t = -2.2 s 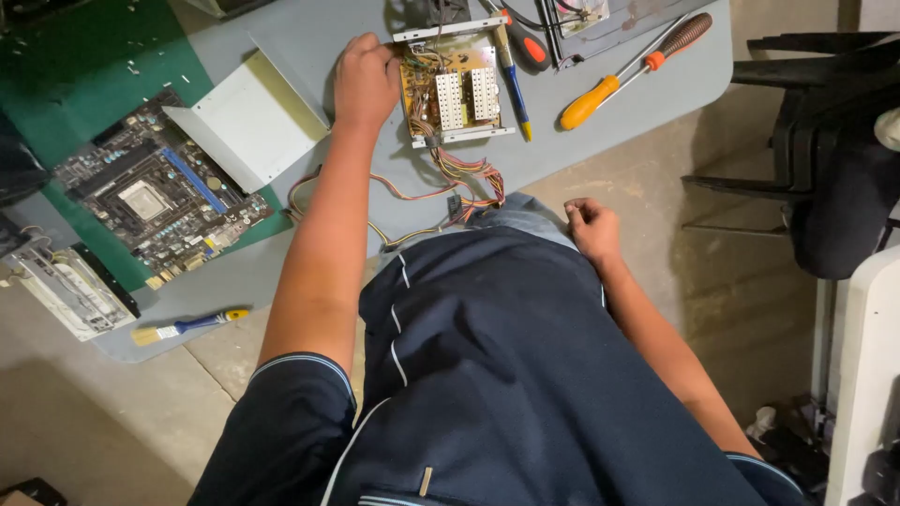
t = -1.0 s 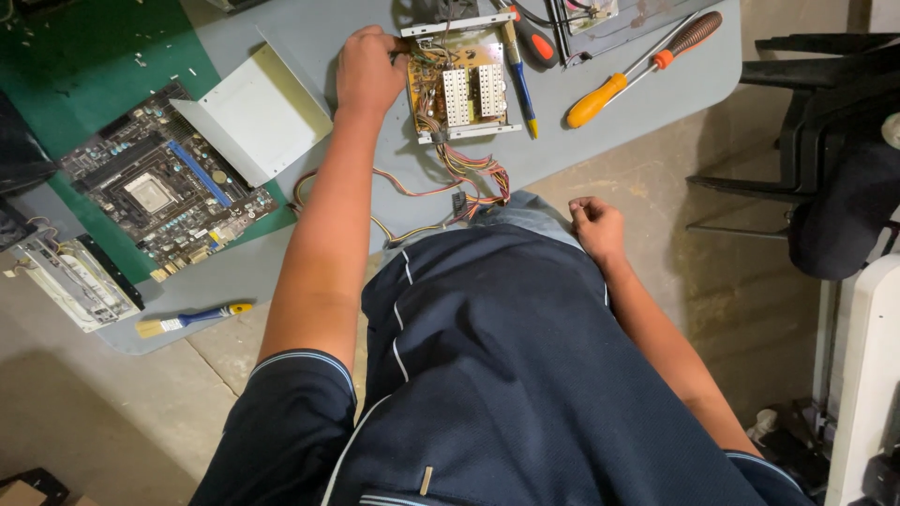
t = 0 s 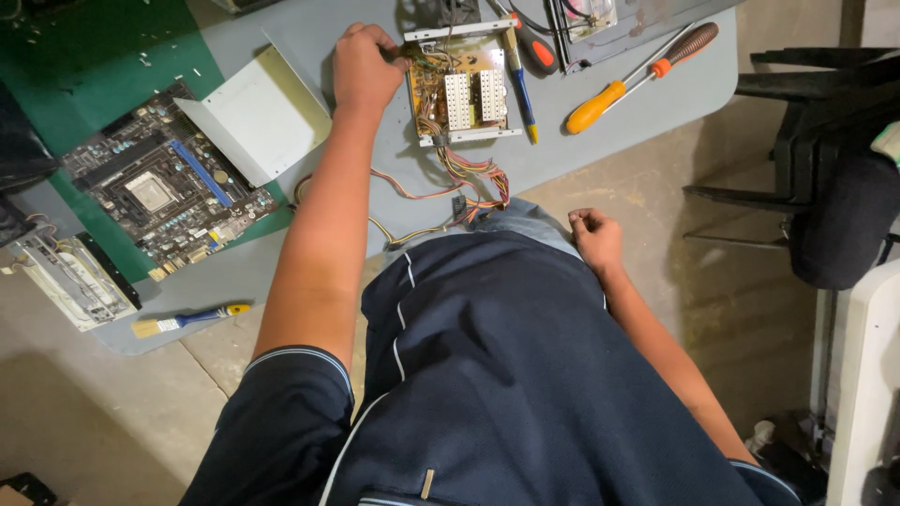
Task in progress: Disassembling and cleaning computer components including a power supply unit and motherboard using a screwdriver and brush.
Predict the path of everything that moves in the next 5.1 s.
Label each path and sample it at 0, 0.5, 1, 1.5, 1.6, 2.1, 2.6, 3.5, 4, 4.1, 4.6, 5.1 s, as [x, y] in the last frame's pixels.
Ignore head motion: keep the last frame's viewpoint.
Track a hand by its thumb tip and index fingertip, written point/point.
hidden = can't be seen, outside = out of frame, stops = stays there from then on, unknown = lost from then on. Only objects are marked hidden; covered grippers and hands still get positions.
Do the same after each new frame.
left hand: [405, 59]/[392, 52] [380, 68]/[377, 37] [397, 172]/[390, 140] [421, 180]/[420, 173] [407, 178]/[408, 173] [379, 161]/[385, 152] [384, 192]/[387, 188] [365, 206]/[371, 209] [367, 223]/[374, 225] [369, 221]/[375, 224] [370, 225]/[382, 225] [390, 181]/[396, 187]
right hand: [575, 217]/[569, 221] [574, 207]/[568, 211] [559, 193]/[559, 193] [579, 174]/[575, 176] [584, 172]/[580, 175] [539, 95]/[538, 95] [447, 65]/[446, 58] [441, 69]/[452, 79] [436, 75]/[449, 72] [439, 78]/[443, 70] stops

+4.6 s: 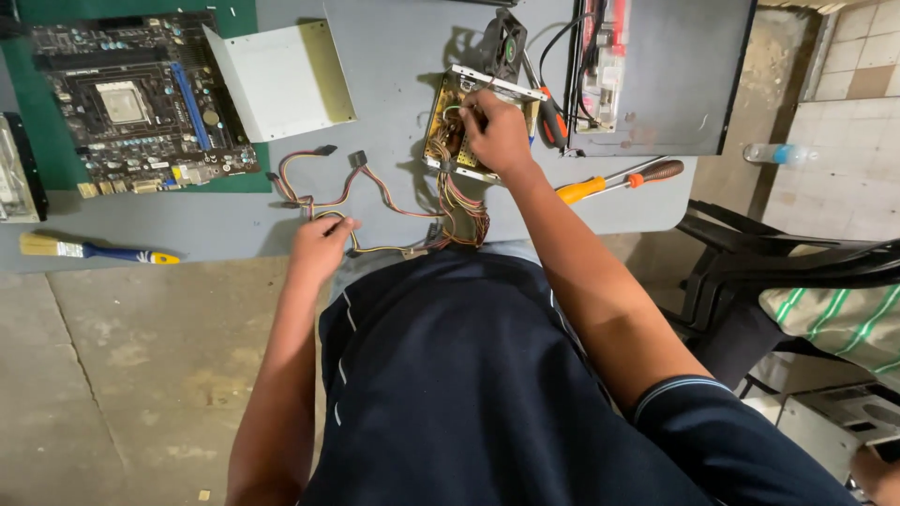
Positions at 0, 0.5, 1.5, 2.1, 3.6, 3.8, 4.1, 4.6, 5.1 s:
left hand: [348, 219]/[358, 223] [387, 184]/[389, 193] [448, 136]/[433, 136] [448, 140]/[430, 150] unknown
right hand: [464, 112]/[467, 109] [465, 114]/[465, 107] [465, 121]/[468, 115] [465, 121]/[465, 114] [482, 220]/[486, 210] [482, 219]/[485, 211] [481, 217]/[484, 212] [491, 207]/[496, 197] [497, 141]/[520, 142]

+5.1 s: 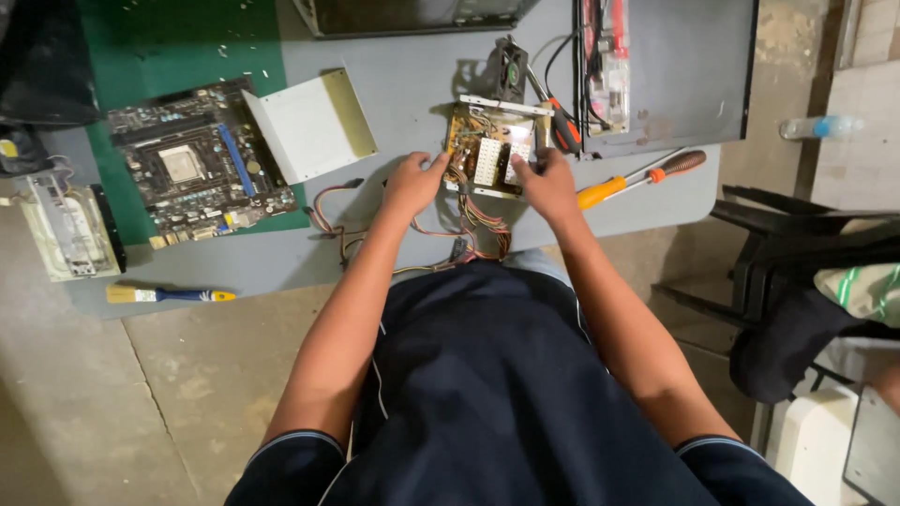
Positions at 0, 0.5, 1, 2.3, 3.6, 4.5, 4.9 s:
left hand: [449, 158]/[430, 161] [468, 189]/[451, 169] [468, 180]/[458, 187] [479, 210]/[455, 168] [451, 197]/[453, 170] stops
right hand: [513, 157]/[536, 155] [515, 168]/[526, 170] [532, 168]/[536, 171] stops

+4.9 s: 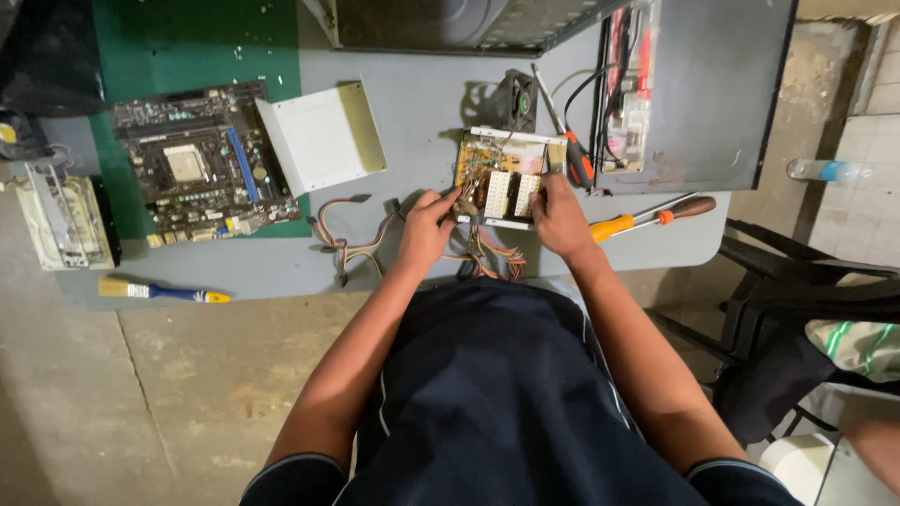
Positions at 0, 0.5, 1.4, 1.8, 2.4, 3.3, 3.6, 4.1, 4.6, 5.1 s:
left hand: [450, 216]/[458, 187] [451, 215]/[458, 185] [425, 234]/[422, 213] [415, 222]/[416, 215] [411, 224]/[412, 215] [409, 226]/[410, 216] [355, 224]/[358, 218] [363, 221]/[368, 216] [378, 215]/[380, 204] [372, 235]/[374, 222]
right hand: [535, 194]/[540, 188] [535, 192]/[540, 186] [568, 185]/[577, 177] [636, 227]/[643, 234] [668, 225]/[669, 214] [639, 229]/[648, 214] [749, 221]/[760, 215] [625, 226]/[634, 216] [587, 229]/[593, 213] [564, 168]/[577, 149]

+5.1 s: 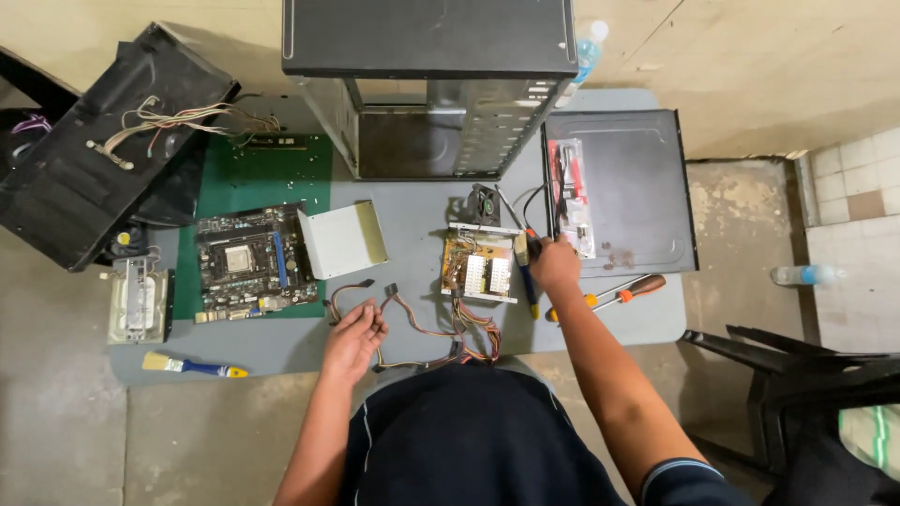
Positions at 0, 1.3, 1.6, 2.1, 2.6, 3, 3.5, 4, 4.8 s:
red and black screwdriver: [529, 233] [509, 320] [510, 321] [509, 324] [507, 315] [526, 296] [528, 296] [515, 282] [504, 265]
left hand: [370, 308]/[374, 301] [435, 274]/[440, 270] [426, 282]/[436, 279] [429, 286]/[442, 290] [434, 273]/[432, 250] [443, 262]/[440, 257] [449, 256]/[449, 252] [449, 254]/[451, 248] [443, 245]/[451, 239]
right hand: [531, 259]/[540, 245] [524, 340]/[530, 326] [528, 339]/[530, 326] [529, 339]/[523, 336] [520, 329]/[517, 317] [538, 315]/[541, 305] [542, 317]/[542, 307] [525, 296]/[527, 287] [518, 283]/[518, 274]

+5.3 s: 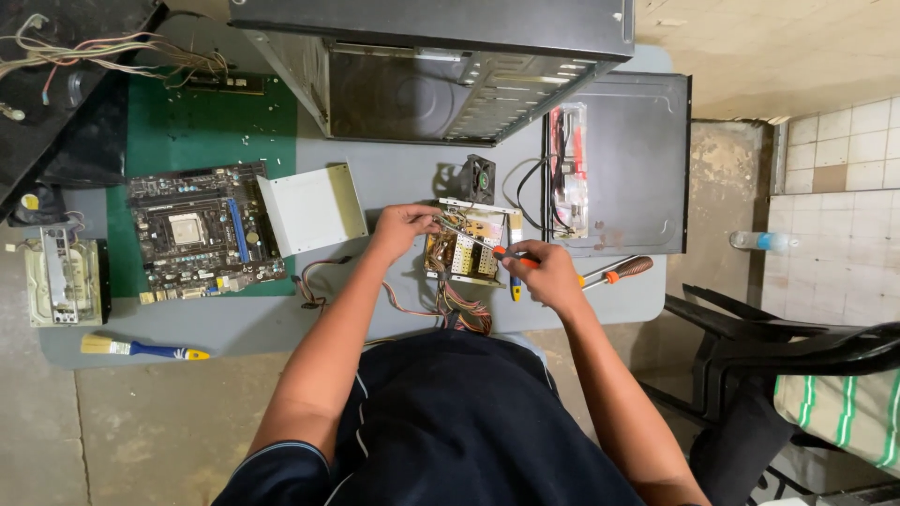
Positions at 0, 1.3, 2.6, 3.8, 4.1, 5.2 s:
red and black screwdriver: [499, 252] [473, 211] [478, 208] [479, 205] [478, 208] [473, 213]
left hand: [428, 217]/[438, 208] [443, 207]/[448, 190] [440, 212]/[447, 195] [438, 239]/[440, 235] [425, 249]/[436, 205] [430, 281]/[439, 206]
right hand: [509, 269]/[510, 257] [481, 224]/[482, 220] [484, 213]/[484, 204] [485, 215]/[484, 204] [483, 216]/[481, 206] [484, 221]/[483, 212]

